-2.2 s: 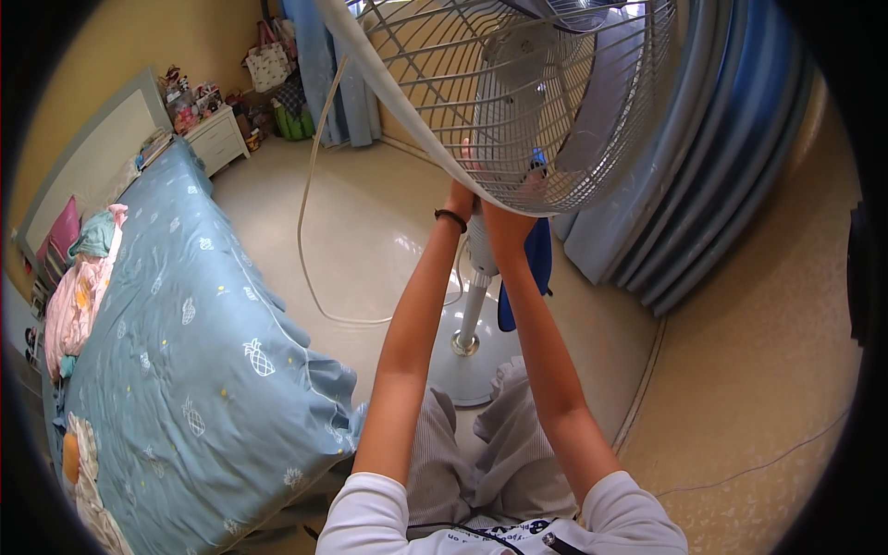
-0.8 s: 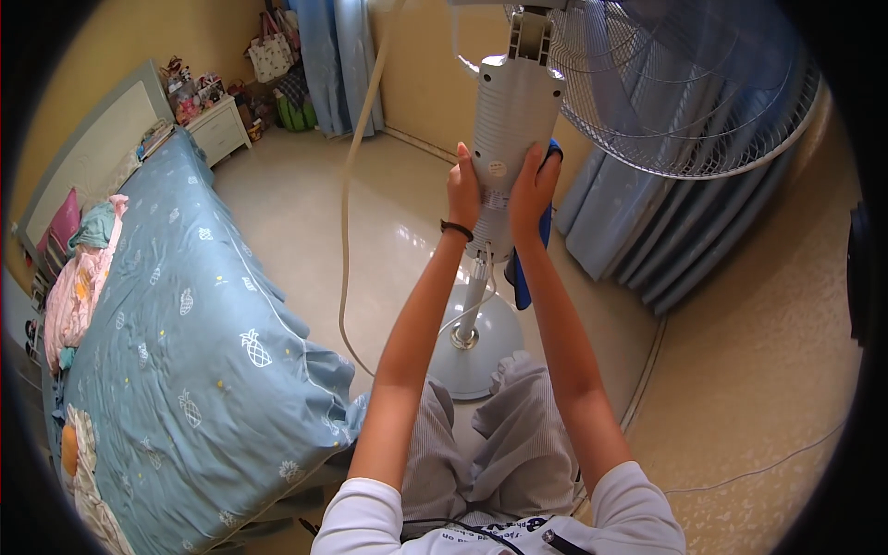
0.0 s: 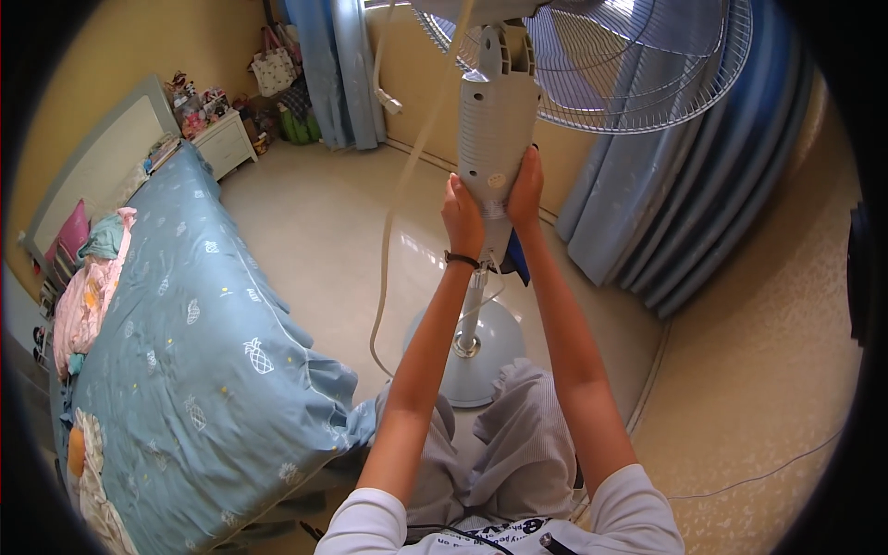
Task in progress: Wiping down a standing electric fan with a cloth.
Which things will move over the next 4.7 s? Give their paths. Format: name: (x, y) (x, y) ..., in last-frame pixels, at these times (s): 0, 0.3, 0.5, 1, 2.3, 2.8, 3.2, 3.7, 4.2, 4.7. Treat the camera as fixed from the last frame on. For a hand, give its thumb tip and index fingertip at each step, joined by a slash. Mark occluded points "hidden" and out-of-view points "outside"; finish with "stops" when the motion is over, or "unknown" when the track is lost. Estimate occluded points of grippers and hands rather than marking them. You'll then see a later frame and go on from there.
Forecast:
blue and gray cleaning cloth: (516, 255) (537, 219) (549, 225) (552, 212) (665, 150) (609, 120) (577, 138) (580, 132) (564, 162) (595, 191)
white power cord with plug: (386, 250) (386, 250) (326, 251) (122, 263) (381, 281) stops
left hand: (454, 177)/(465, 181) (478, 173)/(429, 145) (377, 102)/(365, 56) unknown
right hand: (530, 149)/(513, 154) (564, 160)/(571, 170) (575, 160)/(579, 167) (578, 133)/(586, 140) (686, 26)/(698, 13) (613, 27)/(616, 6) (603, 32)/(613, 11) (596, 45)/(603, 17) (574, 52)/(572, 21) (654, 89)/(674, 94)

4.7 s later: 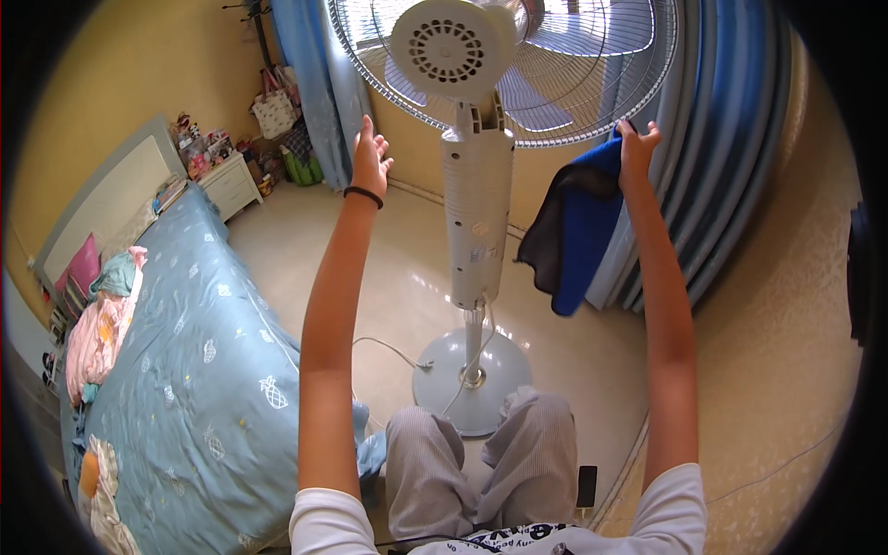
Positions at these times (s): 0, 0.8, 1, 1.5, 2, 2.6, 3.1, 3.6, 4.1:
white standing electric fan: (477, 211) (474, 212) (469, 213) (474, 214) (470, 211) (470, 216) (478, 209) (475, 219) (474, 265)
blue and gray cleaning cloth: (576, 225) (574, 197) (575, 202) (571, 218) (563, 241) (532, 374) (542, 382) (486, 375) (488, 417)
left hand: (367, 114)/(366, 127) (388, 126)/(397, 127) (385, 139)/(396, 145) (392, 165)/(401, 178) (385, 177)/(391, 184) (500, 393)/(493, 364) (482, 327)/(471, 313) (484, 322)/(480, 320) (484, 370)/(479, 363)
right hand: (623, 119)/(646, 119) (595, 91)/(586, 98) (591, 90)/(583, 101) (571, 103)/(569, 118) (559, 150)/(554, 146) (524, 312)/(523, 296) (489, 352)/(497, 328) (466, 343)/(470, 336) (466, 388)/(471, 379)

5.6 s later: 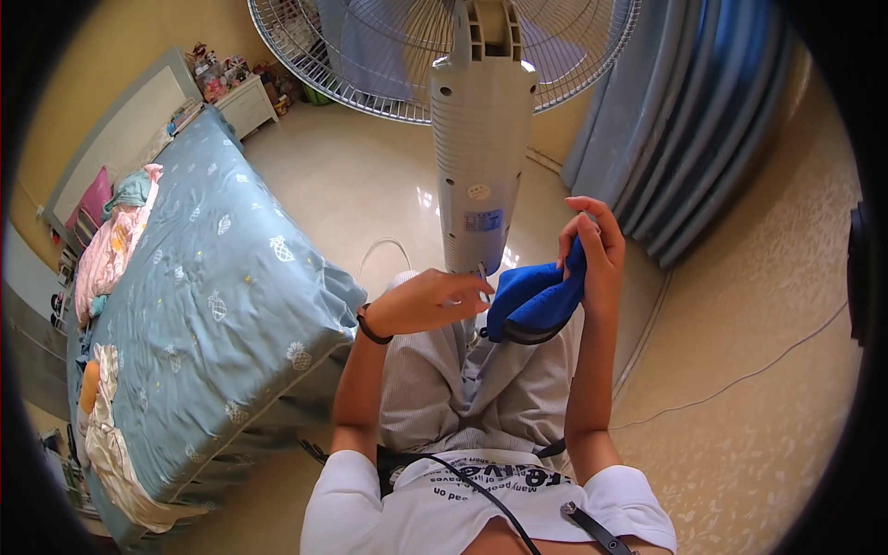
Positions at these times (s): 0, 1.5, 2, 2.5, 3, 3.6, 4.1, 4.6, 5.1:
blue and gray cleaning cloth: (534, 298) (482, 213) (534, 211) (515, 254) (514, 265) (533, 242) (564, 221) (553, 218) (576, 245)
left hand: (478, 309)/(484, 298) (472, 206)/(467, 198) (488, 204)/(473, 172) (501, 211)/(494, 188) (520, 217)/(525, 190) (491, 185)/(495, 164) (551, 235)/(552, 178) (545, 201)/(540, 172) (548, 230)/(556, 205)
right hand: (584, 216)/(570, 203) (504, 219)/(515, 179) (552, 205)/(560, 182) (547, 240)/(545, 217) (525, 230)/(530, 209) (586, 258)/(552, 232) (583, 199)/(591, 176) (567, 203)/(577, 176) (635, 189)/(621, 188)

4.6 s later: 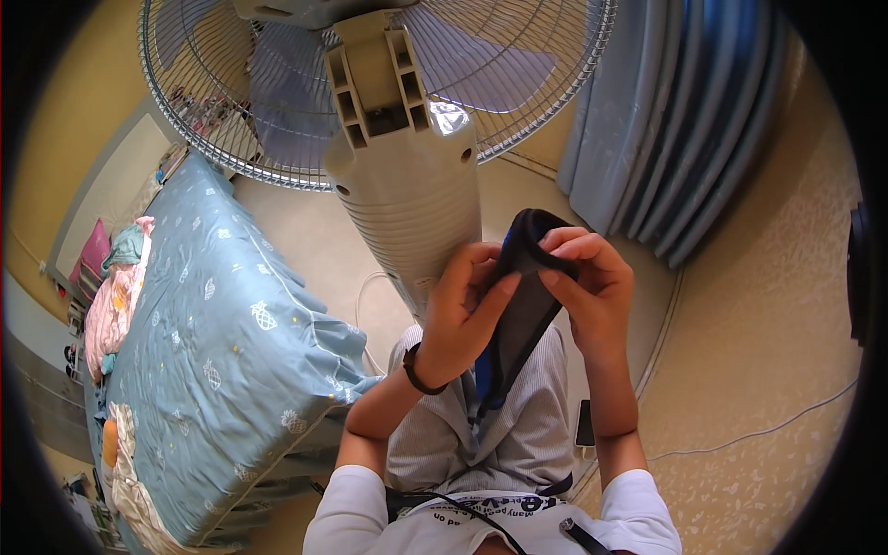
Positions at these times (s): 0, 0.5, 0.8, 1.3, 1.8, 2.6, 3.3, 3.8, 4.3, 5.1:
white standing electric fan: (413, 208) (413, 208) (413, 208) (409, 211) (412, 208) (418, 204) (423, 194) (430, 190) (440, 189) (445, 189)
blue and gray cleaning cloth: (520, 305) (552, 330) (525, 287) (498, 272) (491, 275) (484, 283) (456, 296) (452, 303) (433, 308) (431, 308)
left hand: (511, 280)/(502, 242) (522, 303)/(530, 272) (407, 306)/(349, 276) (455, 298)/(388, 244) (456, 295)/(393, 252) (455, 294)/(393, 247) (459, 290)/(395, 240) stops
right hand: (537, 285)/(548, 247) (627, 257)/(608, 257) (553, 212)/(556, 193) (493, 184)/(490, 152) (493, 191)/(490, 157) (494, 197)/(489, 162) (449, 231)/(433, 200) (470, 220)/(463, 188) (440, 240)/(418, 203) (447, 236)/(435, 200)

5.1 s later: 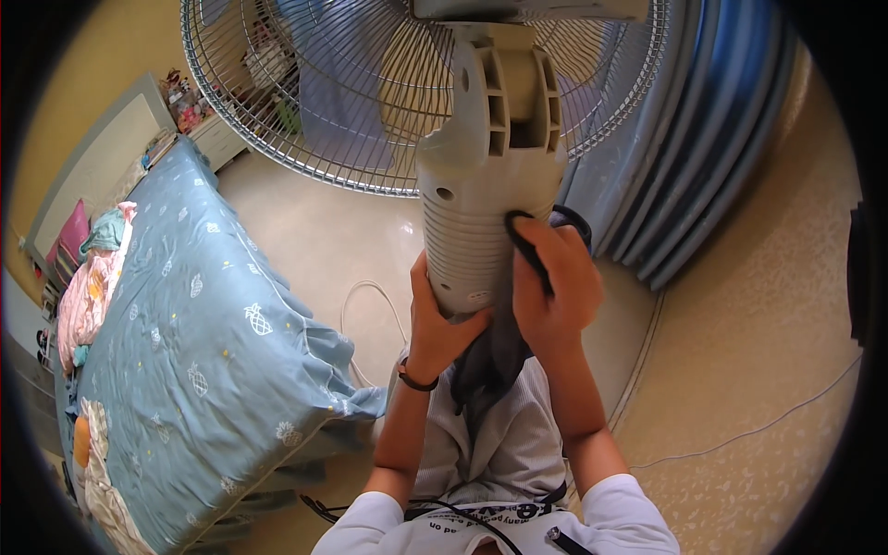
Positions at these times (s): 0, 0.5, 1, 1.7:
right hand: (516, 253)/(521, 218) (553, 227)/(562, 203) (506, 254)/(505, 226) (528, 242)/(537, 213)

